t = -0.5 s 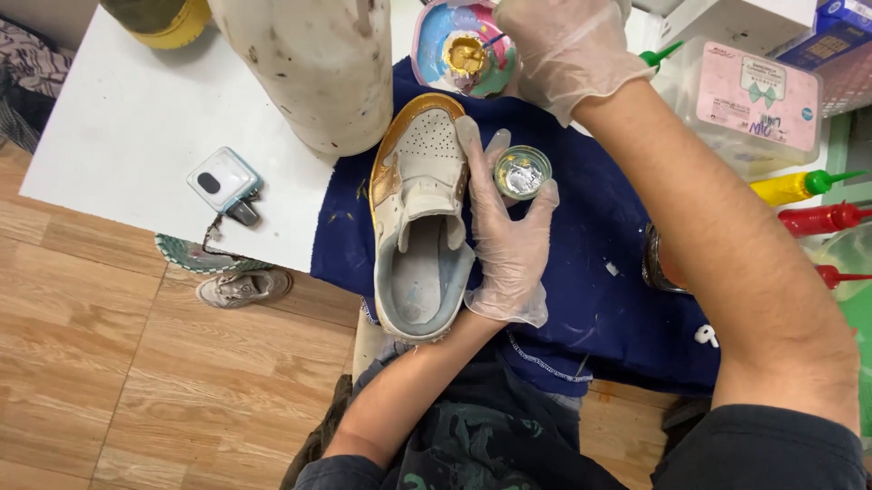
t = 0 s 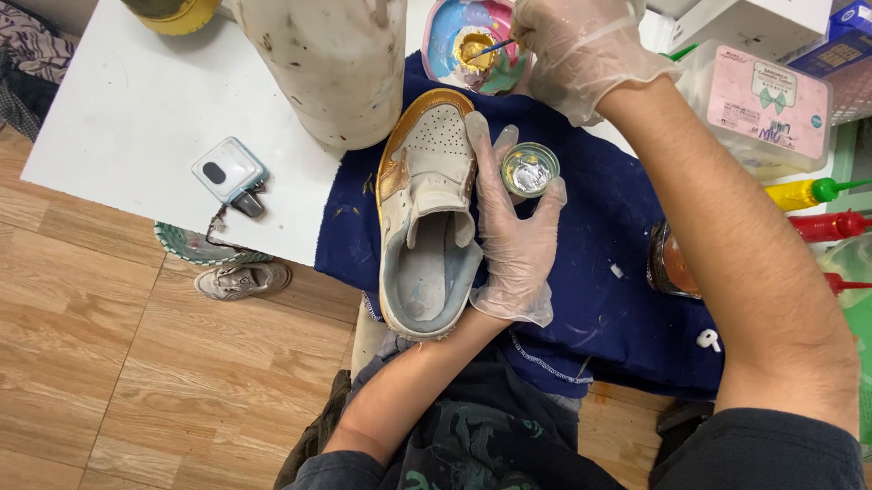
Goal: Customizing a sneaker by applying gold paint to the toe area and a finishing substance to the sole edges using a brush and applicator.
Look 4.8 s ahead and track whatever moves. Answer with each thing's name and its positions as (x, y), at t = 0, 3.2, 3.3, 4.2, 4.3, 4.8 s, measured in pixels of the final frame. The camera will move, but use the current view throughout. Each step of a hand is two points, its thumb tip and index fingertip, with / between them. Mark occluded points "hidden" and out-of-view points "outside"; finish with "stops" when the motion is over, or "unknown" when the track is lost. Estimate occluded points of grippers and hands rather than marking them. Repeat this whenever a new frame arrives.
small round paint jar: (529, 170) (545, 113) (561, 134) (591, 277) (592, 278) (578, 285)
thin blue paintbrush: (501, 45) hidden (622, 93) (702, 284) (695, 286) (673, 299)
left hand: (557, 185)/(476, 131) (576, 126)/(474, 78) (593, 151)/(489, 85) (611, 293)/(591, 219) (607, 296)/(588, 230) (571, 315)/(590, 232)

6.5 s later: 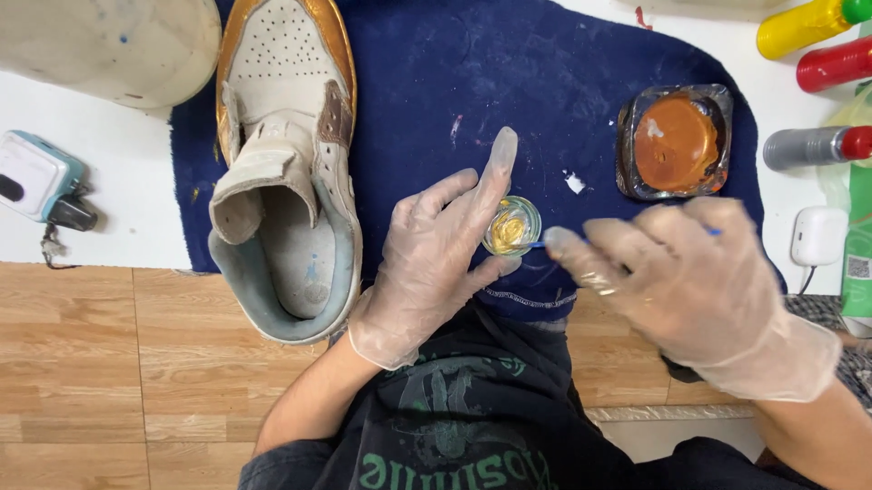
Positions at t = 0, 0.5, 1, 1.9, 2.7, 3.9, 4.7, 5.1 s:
thin blue paintbrush: (609, 238) (612, 214) (623, 224) (612, 241) (635, 229) (617, 234) (622, 251) (638, 239)
left hand: (511, 262)/(511, 151) (512, 259)/(514, 153) (515, 259)/(516, 154) (514, 255)/(524, 158) (510, 255)/(526, 159) (507, 256)/(526, 170) stops
right hand: (578, 237)/(546, 222) (599, 199)/(553, 195) (632, 200)/(567, 208) (591, 230)/(545, 228) (584, 223)/(582, 217) (599, 214)/(561, 203) (596, 244)/(568, 237) (586, 232)/(588, 216)

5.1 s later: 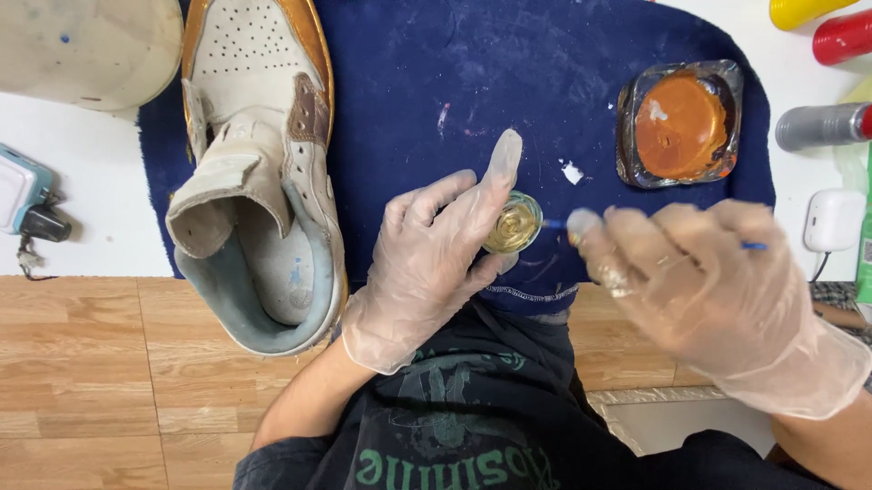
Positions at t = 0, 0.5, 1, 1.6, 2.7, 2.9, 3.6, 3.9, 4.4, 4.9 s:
thin blue paintbrush: (638, 234) (616, 248) (624, 237) (628, 246) (632, 251) (636, 237) (651, 234) (649, 238) (638, 248) (634, 252)
right hand: (583, 225)/(583, 211) (587, 242)/(559, 233) (604, 222)/(568, 210) (594, 240)/(561, 227) (591, 245)/(570, 228) (589, 224)/(577, 210) (600, 236)/(593, 216) (600, 234)/(590, 221) (606, 237)/(580, 228) (583, 247)/(569, 238)

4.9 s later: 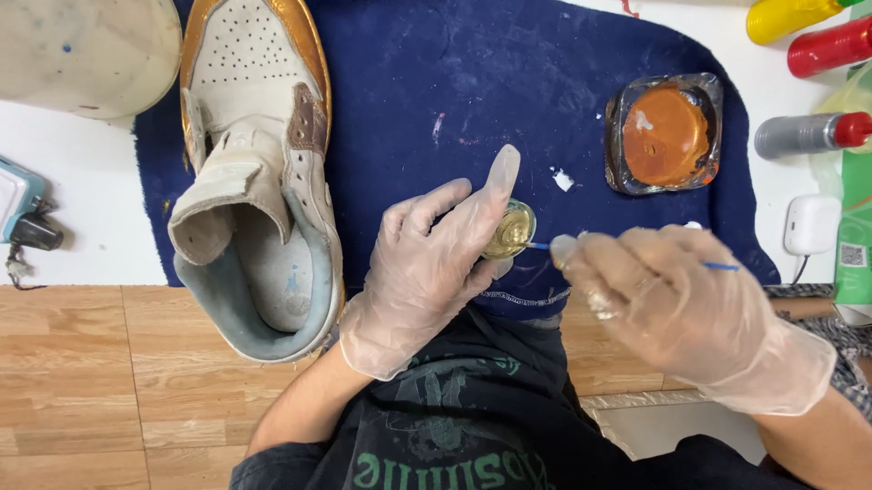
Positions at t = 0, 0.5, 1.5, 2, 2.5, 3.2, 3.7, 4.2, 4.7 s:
thin blue paintbrush: (621, 256) (619, 257) (626, 243) (599, 263) (640, 242) (636, 243) (630, 257) (611, 267) (626, 253)
right hand: (573, 252)/(559, 243) (578, 251)/(556, 240) (567, 233)/(564, 224) (548, 265)/(529, 254) (588, 225)/(575, 221) (582, 227)/(569, 212) (601, 243)/(569, 235) (568, 262)/(549, 251) (607, 249)/(571, 227)

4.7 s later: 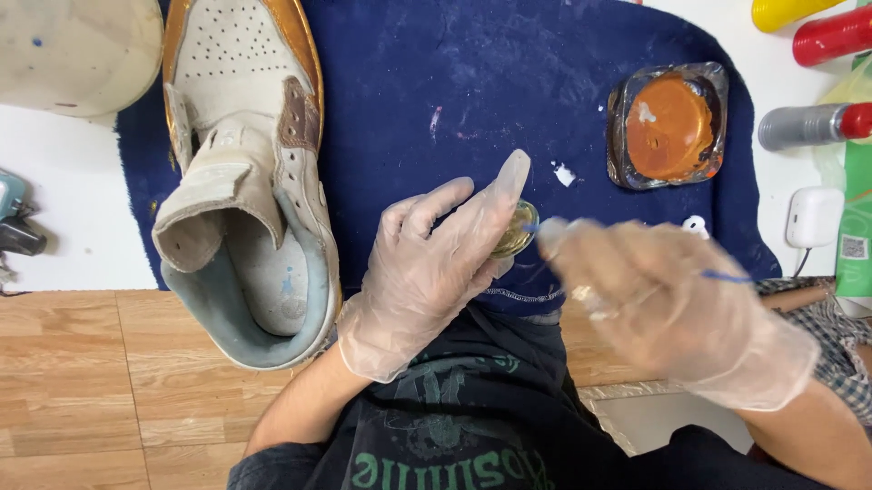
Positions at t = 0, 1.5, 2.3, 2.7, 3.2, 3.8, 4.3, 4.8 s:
thin blue paintbrush: (629, 252) (642, 243) (645, 243) (627, 262) (631, 253) (627, 261) (638, 243) (628, 249)
left hand: (500, 235)/(523, 182) (498, 237)/(523, 186) (504, 236)/(523, 180) (515, 224)/(524, 178) (503, 244)/(523, 182) (503, 244)/(519, 175) (510, 238)/(521, 175) (516, 241)/(513, 165)
right hand: (609, 247)/(573, 225) (614, 221)/(572, 214) (579, 232)/(583, 227) (571, 261)/(556, 242) (580, 249)/(559, 231) (564, 261)/(551, 241) (575, 241)/(574, 229) (568, 253)/(562, 237)

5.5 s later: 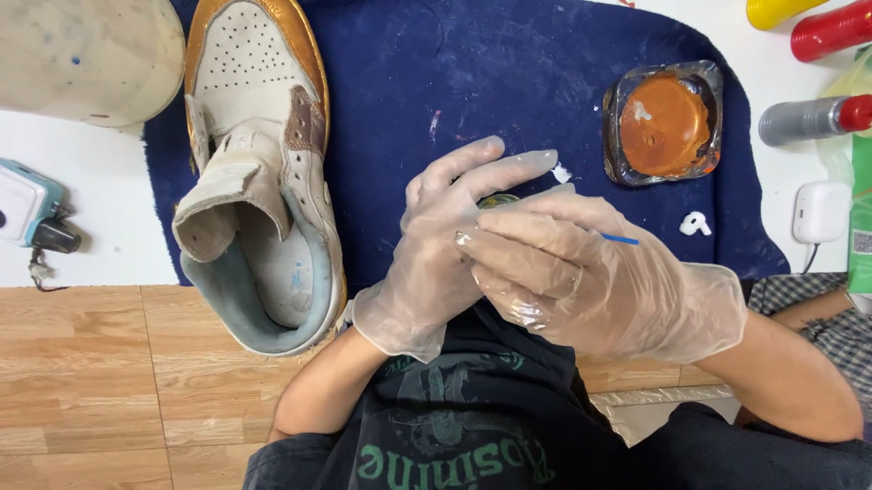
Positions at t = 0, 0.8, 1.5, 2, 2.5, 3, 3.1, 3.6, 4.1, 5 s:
small round paint jar: (499, 207) (504, 224) (511, 225) (503, 228) stops
thin blue paintbrush: (599, 235) (587, 236) (623, 281) (590, 306) (581, 308) (575, 313) (585, 312) (573, 321) (572, 324) (592, 314)
left hand: (519, 201)/(548, 196) (550, 226)/(546, 232) (507, 252)/(513, 181) (500, 255)/(505, 189) (500, 254)/(508, 188) (499, 252)/(510, 183) (503, 254)/(515, 182) stops
right hand: (505, 254)/(482, 246) (562, 232)/(558, 207) (596, 271)/(562, 247) (580, 296)/(537, 273) (565, 292)/(531, 274) (535, 309)/(509, 279) (570, 302)/(534, 280) (544, 288)/(530, 292) (558, 316)/(531, 290) (584, 310)/(546, 278)

